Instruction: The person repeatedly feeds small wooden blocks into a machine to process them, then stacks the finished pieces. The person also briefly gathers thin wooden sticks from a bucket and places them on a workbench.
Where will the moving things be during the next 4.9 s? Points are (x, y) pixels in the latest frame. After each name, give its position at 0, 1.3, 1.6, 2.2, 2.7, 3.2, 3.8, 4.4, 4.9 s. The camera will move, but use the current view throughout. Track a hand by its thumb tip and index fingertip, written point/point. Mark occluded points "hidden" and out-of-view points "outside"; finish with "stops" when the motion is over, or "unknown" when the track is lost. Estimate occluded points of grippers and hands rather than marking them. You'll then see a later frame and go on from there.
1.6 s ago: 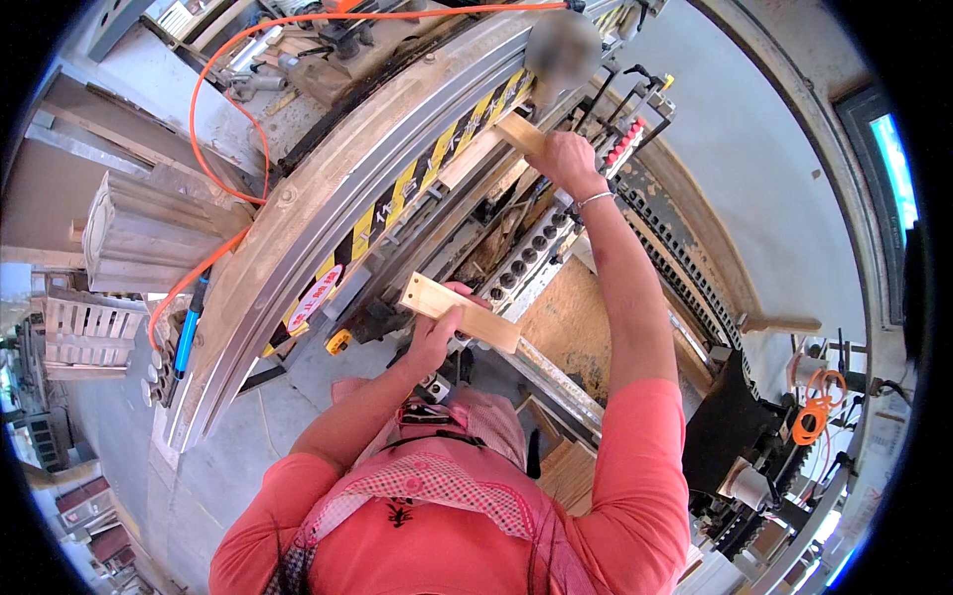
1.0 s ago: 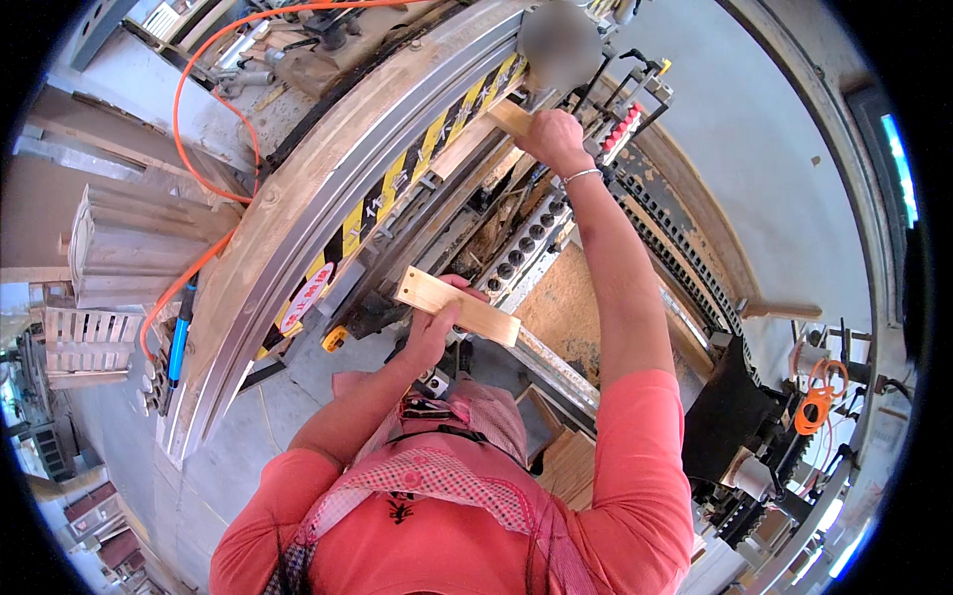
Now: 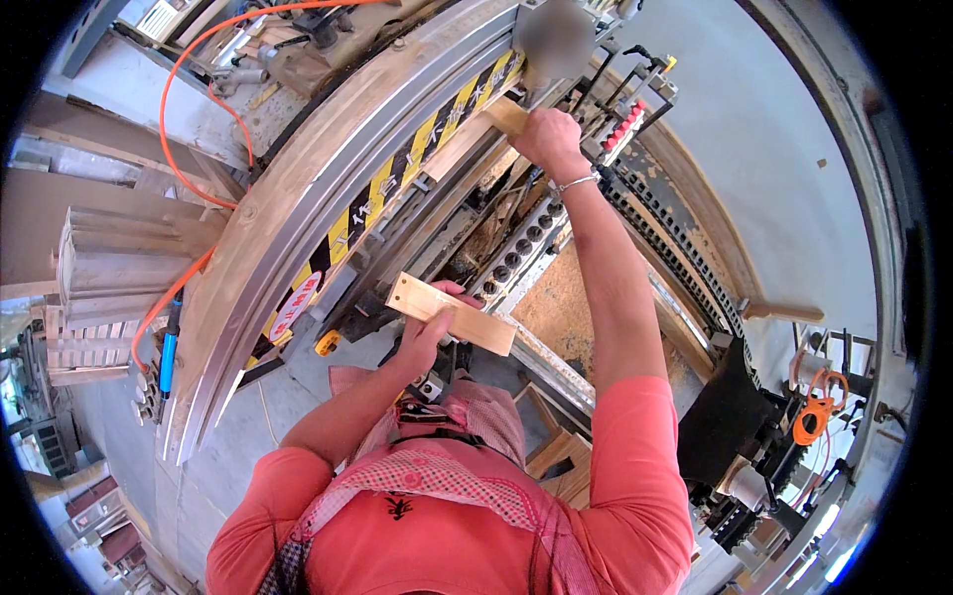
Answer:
small wooden block: (451, 314) (403, 357) (380, 353) (407, 340) (448, 330) (459, 339) stops
left hand: (450, 312)/(459, 289) (451, 338)/(451, 338) (430, 347)/(410, 335) (450, 319)/(452, 313) (471, 319)/(469, 311) (479, 331)/(479, 317) (474, 330)/(475, 318) stops

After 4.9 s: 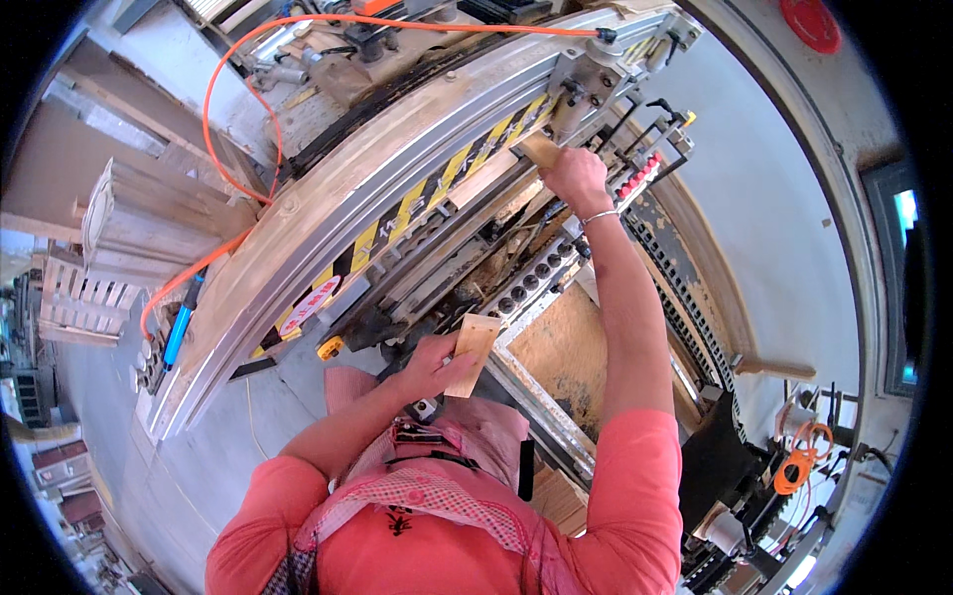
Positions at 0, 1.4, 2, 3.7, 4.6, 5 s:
small wooden block: (471, 356) (170, 392) (188, 385) (171, 390) stops
small wooden block: (546, 155) hidden hidden hidden (550, 189) (550, 189)
small wooden block: hidden hidden hidden (477, 551) (478, 565) (538, 478)
left hand: (473, 359)/(477, 345) (174, 387)/(177, 385) (189, 382)/(193, 379) (307, 422)/(308, 408) (302, 379)/(305, 365) (321, 379)/(326, 367)
right hand: (548, 169)/(564, 168) (552, 391)/(566, 382) (528, 491)/(540, 490) (467, 553)/(477, 556) (468, 560)/(483, 569) (521, 490)/(550, 486)

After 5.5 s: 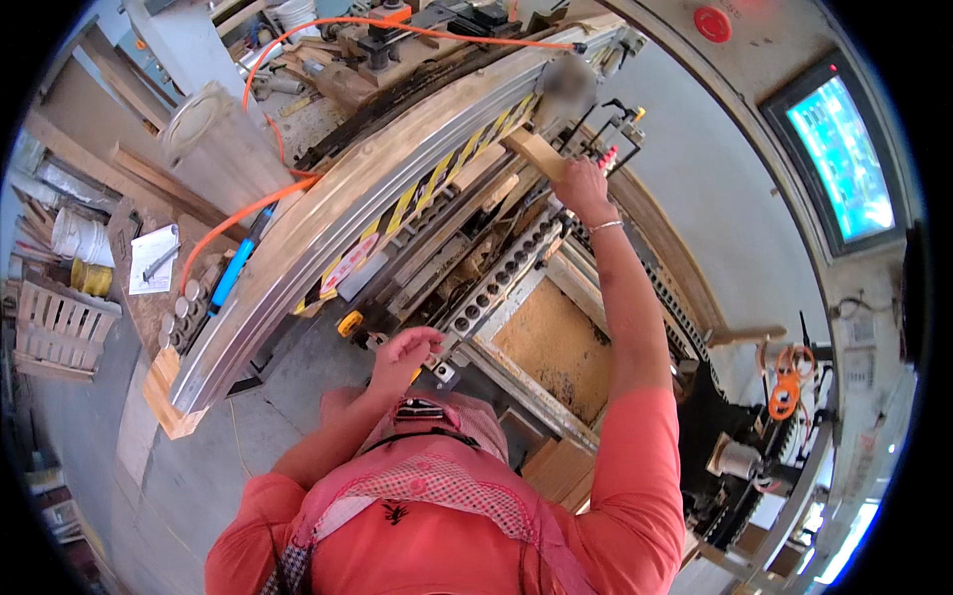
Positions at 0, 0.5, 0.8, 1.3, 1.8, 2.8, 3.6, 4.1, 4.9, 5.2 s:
small wooden block: (536, 155) (533, 149) (524, 202) (460, 300) (462, 298) (466, 299) (465, 303) (466, 305) (460, 301) (460, 300)
small wooden block: (554, 165) (537, 146) (535, 199) (543, 163) (540, 159) (528, 151) stops
left hand: (426, 345)/(434, 335) (458, 323)/(464, 310) (496, 295)/(491, 269) (465, 306)/(468, 295) (468, 306)/(472, 298) (468, 309)/(472, 300) (468, 308)/(479, 303) (468, 305)/(480, 304) stops
right hand: (557, 184)/(568, 176) (545, 175)/(555, 163) (550, 235)/(552, 215) (554, 193)/(562, 177) (542, 180)/(558, 166) (526, 166)/(542, 162) stops

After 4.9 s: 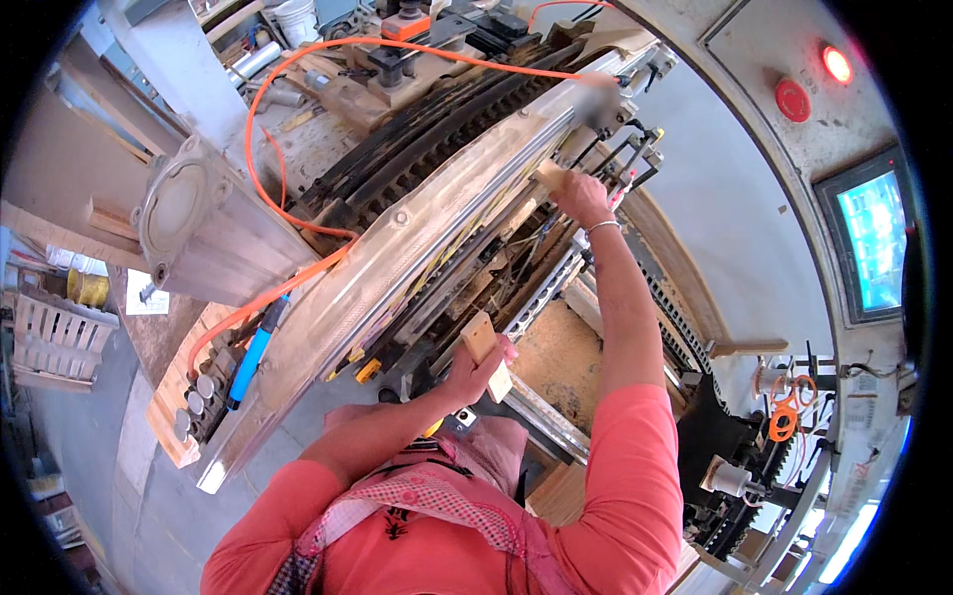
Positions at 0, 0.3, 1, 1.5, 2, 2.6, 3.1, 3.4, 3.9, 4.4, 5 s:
small wooden block: (487, 357) (483, 357) (481, 356) (480, 357) (480, 356) (480, 355) (480, 356) (481, 355) (482, 357) (482, 357) (235, 470)
small wooden block: (557, 180) (555, 180) (548, 177) (548, 178) (547, 179) (541, 182) (541, 181) (541, 182) (541, 182) (546, 182) (570, 208)
left hand: (501, 348)/(507, 352) (497, 348)/(504, 352) (489, 345)/(498, 347) (487, 345)/(497, 345) (488, 345)/(497, 345) (487, 346)/(498, 345) (487, 345)/(497, 346) (487, 346)/(498, 345) (491, 351)/(500, 348) (487, 342)/(496, 333) (225, 467)/(228, 462)
right hand: (554, 195)/(569, 187) (553, 197)/(567, 186) (547, 193)/(562, 184) (547, 194)/(561, 181) (545, 195)/(561, 185) (543, 200)/(555, 189) (545, 198)/(555, 191) (549, 197)/(553, 195) (546, 198)/(552, 195) (544, 198)/(557, 187) (504, 292)/(506, 276)

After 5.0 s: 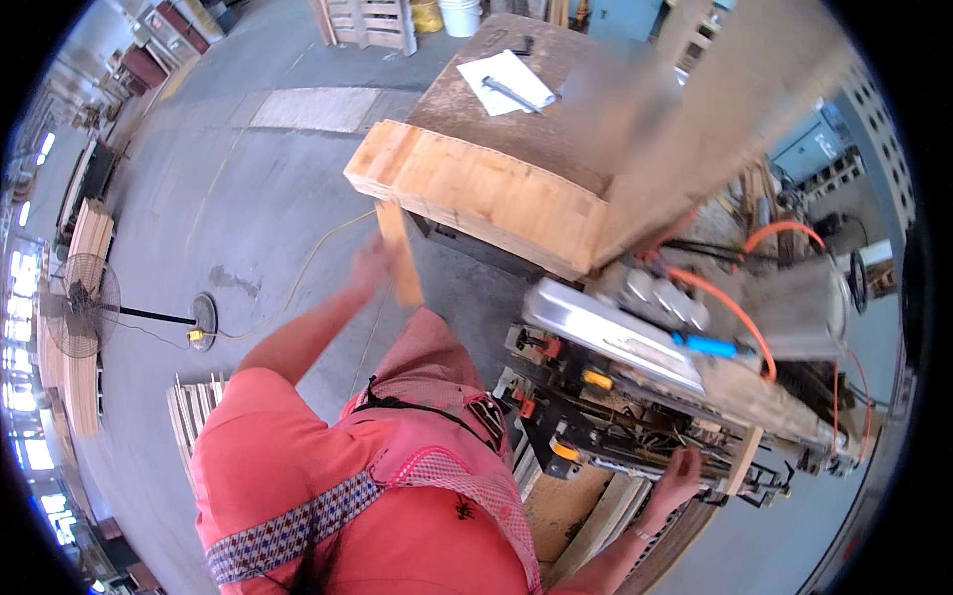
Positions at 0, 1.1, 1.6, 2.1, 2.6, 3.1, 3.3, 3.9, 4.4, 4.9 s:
small wooden block: (398, 253) (371, 160) (366, 151) (366, 151) (366, 151) hidden hidden hidden hidden hidden
small wooden block: (743, 460) (743, 460) (743, 460) (743, 460) (743, 460) (743, 460) (743, 460) (743, 460) (743, 460) (746, 439)
small wooden block: hidden hidden hidden hidden hidden (372, 538) (372, 538) (364, 535) (560, 562) (749, 442)
left hand: (397, 242)/(397, 241) (375, 149)/(376, 152) (433, 206)/(440, 188) (438, 358)/(463, 346) (454, 409)/(481, 404) (457, 399)/(483, 397) (467, 407)/(493, 405) (500, 419)/(526, 421) (548, 458)/(568, 462) (591, 460)/(609, 454)
right hand: (681, 451)/(692, 447) (413, 300)/(417, 258) (163, 433)/(134, 384) (179, 585)/outside outside (348, 563)/(349, 566) (363, 533)/(367, 543) (362, 526)/(358, 541) (533, 565)/(550, 578) (738, 460)/(743, 459)

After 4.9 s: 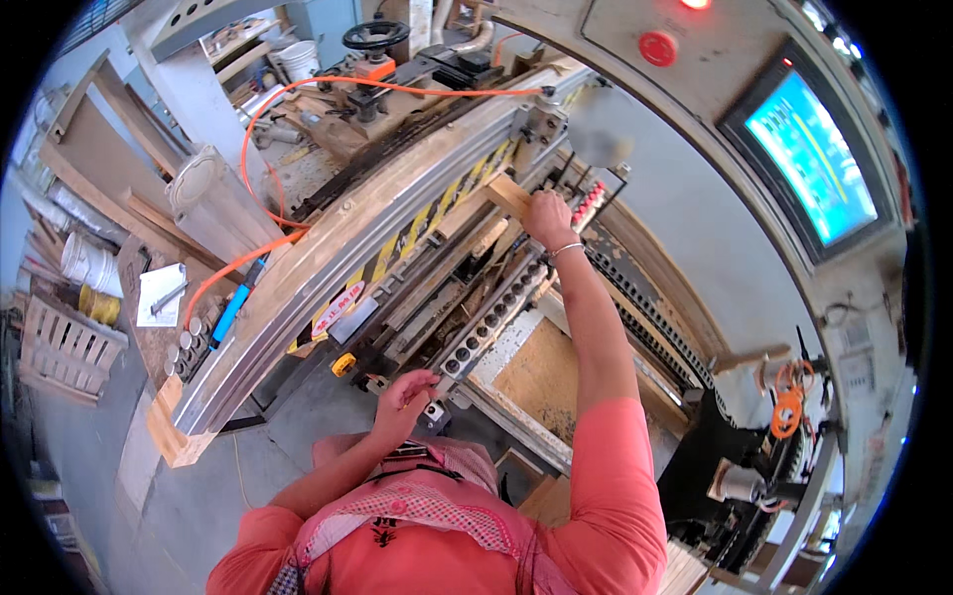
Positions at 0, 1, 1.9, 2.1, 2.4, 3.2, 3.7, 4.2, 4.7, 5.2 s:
small wooden block: (506, 202) (460, 357) (437, 371) stops
small wooden block: (518, 196) (505, 301) (511, 205) (514, 205) (509, 201) stops
left hand: (426, 395)/(429, 374) (463, 354)/(470, 339) (444, 356)/(455, 366) stops
right hand: (530, 215)/(535, 207) (513, 342)/(518, 317) (514, 225)/(530, 215) (518, 221)/(535, 215) (513, 218)/(531, 214) (509, 215)/(521, 212) stops

